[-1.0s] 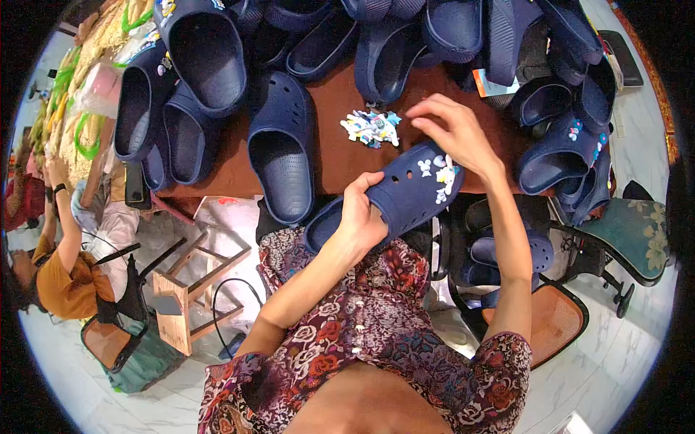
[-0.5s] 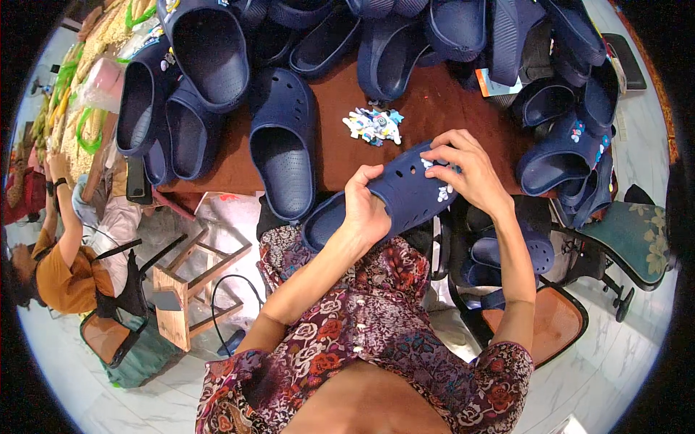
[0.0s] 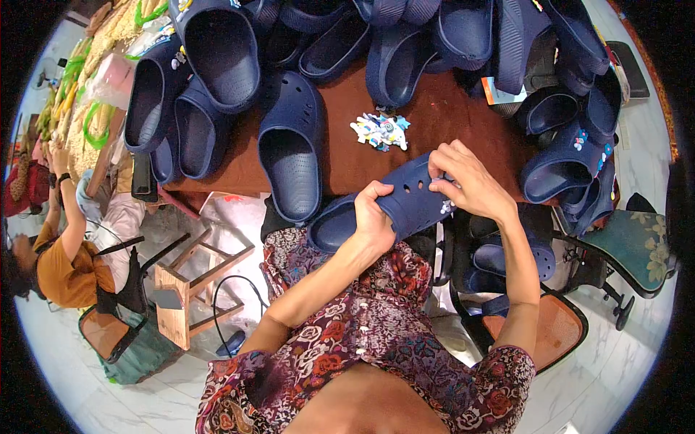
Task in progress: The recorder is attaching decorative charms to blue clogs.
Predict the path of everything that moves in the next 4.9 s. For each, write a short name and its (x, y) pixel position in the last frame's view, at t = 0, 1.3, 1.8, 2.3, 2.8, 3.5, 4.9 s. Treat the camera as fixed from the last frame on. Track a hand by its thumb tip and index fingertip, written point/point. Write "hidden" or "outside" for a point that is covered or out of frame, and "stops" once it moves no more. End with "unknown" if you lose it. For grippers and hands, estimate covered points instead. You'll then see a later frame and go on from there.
navy blue clog: (397, 204) (408, 215) (405, 205) (398, 199) (397, 199) (397, 200) (408, 192)
small white figure charm: (446, 207) (446, 207) (446, 207) (446, 207) (446, 207) (446, 207) (448, 187)
small pale blue charm: (432, 171) (432, 171) (432, 171) (439, 165) (437, 163) (440, 158) hidden
small white and blue charm: (445, 177) (423, 139) hidden hidden hidden hidden hidden
left hand: (388, 183)/(413, 177) (388, 197)/(415, 190) (380, 192)/(406, 186) (387, 192)/(408, 178) (388, 194)/(407, 177) (390, 191)/(411, 174) (386, 187)/(409, 177)
right hand: (435, 187)/(442, 174) (422, 147)/(426, 134) (428, 136)/(428, 127) (442, 178)/(447, 155) (439, 173)/(448, 158) (437, 163)/(447, 152) (441, 196)/(455, 186)

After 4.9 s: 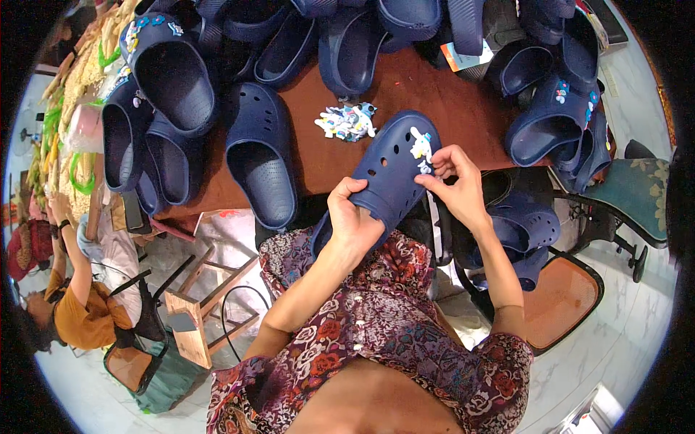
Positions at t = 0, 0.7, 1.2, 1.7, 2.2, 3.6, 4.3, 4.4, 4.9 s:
white and yellow charm: (420, 144) (420, 144) (420, 144) (420, 144) (420, 144) (427, 140) (417, 159) (424, 146) (395, 97)
small white figure charm: (425, 167) (423, 160) (423, 157) (427, 152) (430, 149) hidden hidden hidden hidden
left hand: (360, 179)/(385, 163) (402, 194)/(398, 172) (400, 191)/(400, 172) (400, 186)/(403, 175) (401, 190)/(404, 178) (406, 190)/(402, 171) (409, 188)/(401, 167) (408, 188)/(402, 167) (411, 205)/(401, 180)
right hand: (421, 177)/(435, 164) (424, 171)/(429, 160) (424, 164)/(429, 152) (425, 155)/(429, 148) (436, 156)/(438, 144) (422, 154)/(437, 129) (413, 157)/(429, 156) (417, 147)/(432, 144) (394, 104)/(394, 97)

